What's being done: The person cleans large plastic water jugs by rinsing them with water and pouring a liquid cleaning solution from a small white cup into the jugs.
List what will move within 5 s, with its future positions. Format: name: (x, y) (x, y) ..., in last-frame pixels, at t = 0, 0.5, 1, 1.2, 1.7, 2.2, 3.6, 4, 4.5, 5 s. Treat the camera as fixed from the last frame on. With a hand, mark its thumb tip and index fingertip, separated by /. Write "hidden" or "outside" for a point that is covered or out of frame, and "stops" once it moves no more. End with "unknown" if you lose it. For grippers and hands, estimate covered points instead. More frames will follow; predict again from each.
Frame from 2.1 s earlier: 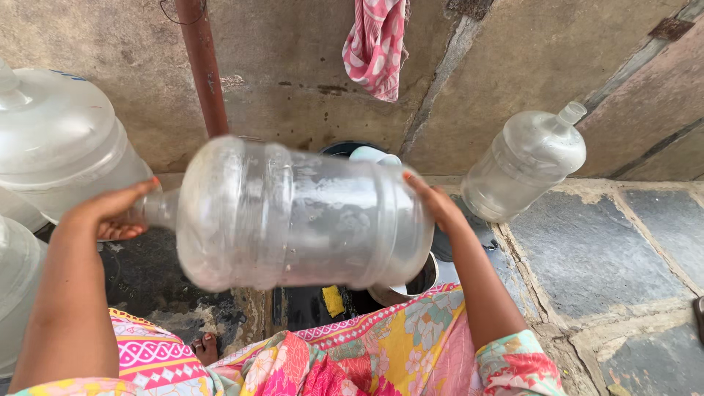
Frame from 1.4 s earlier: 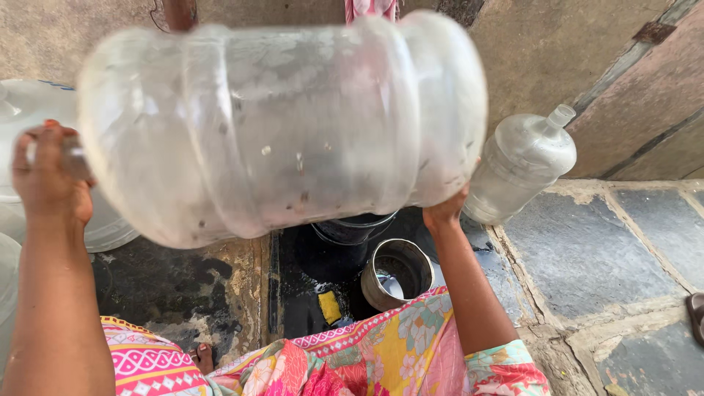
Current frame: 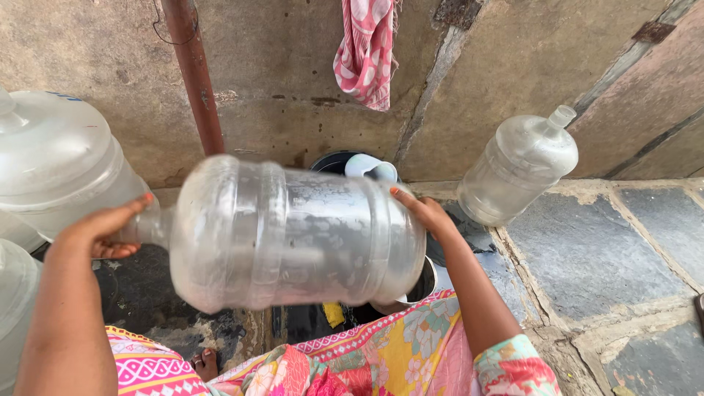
large clear plastic water jug: (295, 234) (307, 133) (297, 219) (298, 236) (315, 129) (292, 249) (305, 120) (276, 151) (258, 245) (263, 245)
left hand: (147, 196)/(137, 222) (60, 141)/(54, 147) (139, 181)/(141, 220) (150, 198)/(142, 213) (44, 140)/(47, 150) (144, 204)/(140, 229) (69, 146)/(67, 142) outside/(18, 128) (272, 168)/(244, 153) (263, 167)/(242, 136)
right hand: (399, 188)/(412, 202) (484, 167)/(457, 148) (410, 179)/(409, 188) (398, 195)/(409, 208) (476, 170)/(444, 153) (389, 202)/(398, 215) (489, 167)/(465, 141) (453, 177)/(416, 169) (349, 230)/(357, 216) (253, 200)/(270, 174)

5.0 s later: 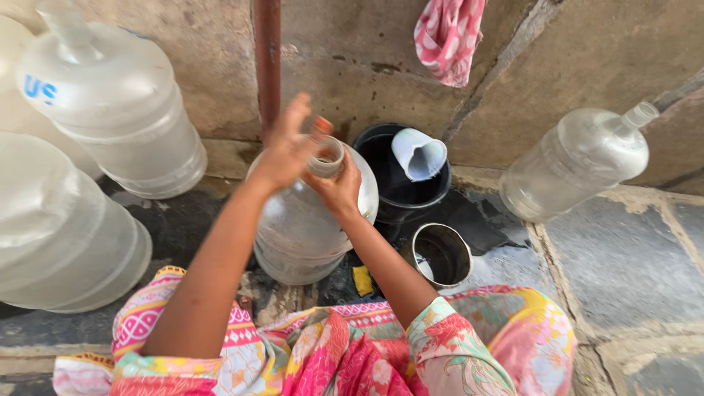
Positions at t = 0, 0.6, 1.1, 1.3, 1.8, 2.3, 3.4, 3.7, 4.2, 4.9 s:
large clear plastic water jug: (308, 215) (346, 113) (318, 120) (355, 85) (309, 195) (382, 94) (375, 76) (333, 192) (370, 76) (328, 147)
left hand: (321, 135)/(303, 99) (229, 126)/(189, 60) (213, 115)/(186, 76) (247, 160)/(168, 3) (243, 131)/(206, 135) (268, 146)/(189, 19) (263, 156)/(209, 43) (249, 136)/(219, 141) (215, 124)/(192, 46) (224, 123)/(202, 110)
right hand: (305, 168)/(323, 144) (512, 160)/(492, 155) (481, 175)/(460, 178) (553, 155)/(519, 135) (457, 191)/(441, 215) (560, 151)/(549, 126) (551, 152)/(526, 134) (474, 176)/(460, 208) (564, 147)/(545, 127) (497, 159)/(482, 172)

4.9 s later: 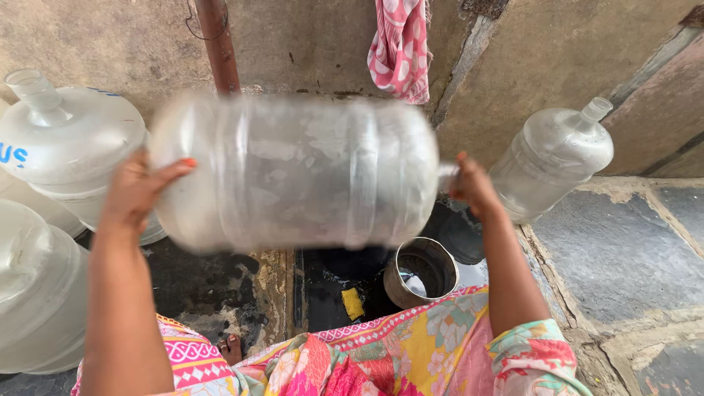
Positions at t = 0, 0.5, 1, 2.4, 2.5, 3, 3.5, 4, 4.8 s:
large clear plastic water jug: (295, 173) (308, 122) (292, 128) (302, 136) (304, 172) (293, 113) (299, 218) (289, 106) (313, 120)
left hand: (187, 166)/(169, 157) (206, 162)/(166, 112) (162, 155)/(149, 129) (193, 168)/(162, 122) (203, 162)/(182, 149) (102, 171)/(110, 116) (210, 177)/(184, 190) (137, 158)/(120, 112) (176, 174)/(146, 115)
right hand: (461, 159)/(451, 174) (499, 144)/(477, 145) (486, 148)/(466, 154) (488, 146)/(464, 152) (468, 161)/(451, 180) (504, 141)/(491, 137) (453, 177)/(441, 214) (519, 141)/(499, 136) (541, 151)/(522, 138)

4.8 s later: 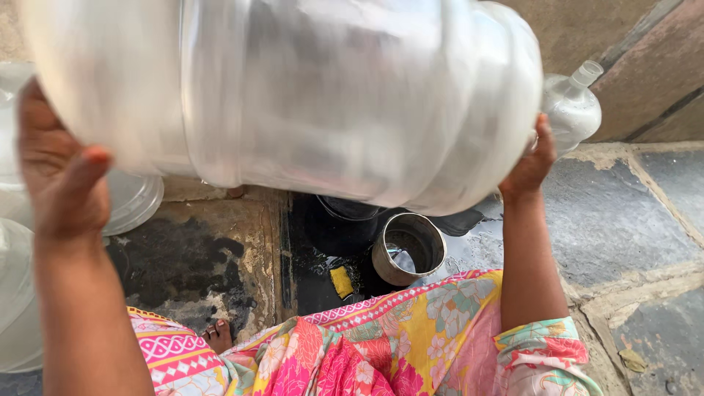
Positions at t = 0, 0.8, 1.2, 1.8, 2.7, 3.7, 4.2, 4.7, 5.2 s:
large clear plastic water jug: (292, 93) (267, 129) (270, 87) (259, 166) (275, 186) (280, 174) (289, 162) (273, 225) (272, 106)
left hand: (134, 155)/(95, 87) (143, 161)/(115, 116) (160, 174)/(42, 83) (135, 164)/(120, 150) (132, 153)/(126, 164) (231, 170)/(97, 134) (99, 142)/(104, 150) (182, 177)/(157, 199) (143, 198)/(39, 104)
right hand: (530, 126)/(512, 113) (463, 147)/(444, 160) (492, 126)/(464, 124) (430, 143)/(421, 159) (430, 172)/(419, 178) (442, 160)/(430, 164) (462, 156)/(447, 159) (413, 185)/(406, 200) (483, 150)/(466, 132)

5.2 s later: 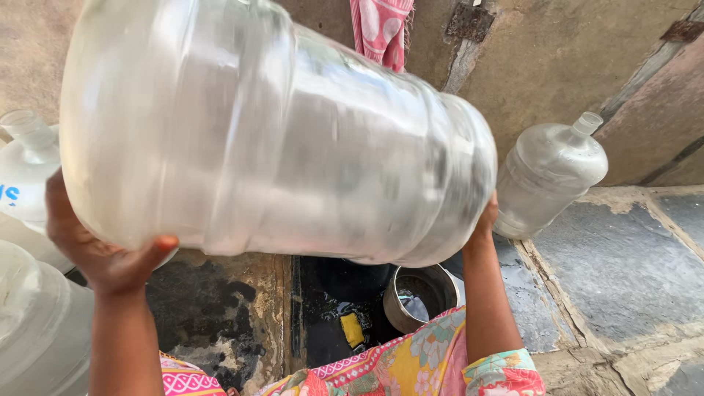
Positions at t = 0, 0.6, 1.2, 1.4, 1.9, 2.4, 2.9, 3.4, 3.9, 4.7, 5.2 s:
large clear plastic water jug: (286, 143) (289, 236) (295, 168) (297, 256) (293, 151) (304, 260) (305, 154) (305, 279) (305, 151) (281, 144) (302, 204)
left hand: (169, 231)/(85, 150) (190, 207)/(157, 205) (195, 198)/(162, 170) (218, 218)/(189, 239) (168, 246)/(116, 182) (221, 226)/(200, 243) (191, 230)/(131, 163) (227, 234)/(194, 256) (184, 248)/(127, 177) (147, 206)/(138, 169) (210, 206)/(191, 205)
right hand: (489, 177)/(471, 161) (435, 206)/(429, 229) (466, 181)/(449, 191) (431, 214)/(430, 244) (499, 173)/(480, 165) (442, 201)/(443, 236) (524, 169)/(502, 152) (436, 217)/(443, 253) (513, 175)/(484, 160) (492, 173)/(474, 167) (470, 182)/(454, 205)

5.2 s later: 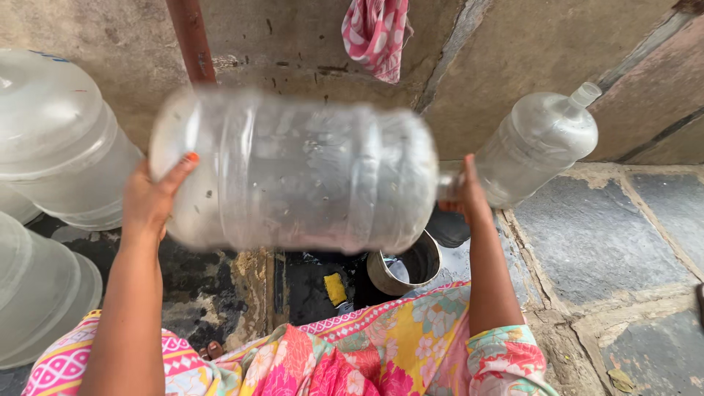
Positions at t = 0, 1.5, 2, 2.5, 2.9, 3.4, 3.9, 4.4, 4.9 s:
large clear plastic water jug: (295, 173) (281, 97) (294, 165) (255, 104) (298, 134) (283, 121) (296, 156) (282, 103) (294, 171)
left hand: (195, 168)/(174, 165) (122, 186)/(80, 112) (193, 164)/(164, 156) (97, 178)/(79, 115) (193, 168)/(160, 133) (119, 169)/(110, 123) (190, 169)/(161, 145) (101, 163)/(97, 123) (192, 168)/(167, 155)
right hand: (469, 161)/(450, 184) (511, 155)/(488, 146) (453, 173)/(438, 193) (481, 158)/(463, 151) (484, 157)/(462, 158) (490, 158)/(471, 154) (480, 163)/(460, 178) (508, 152)/(486, 140) (470, 162)/(448, 194)

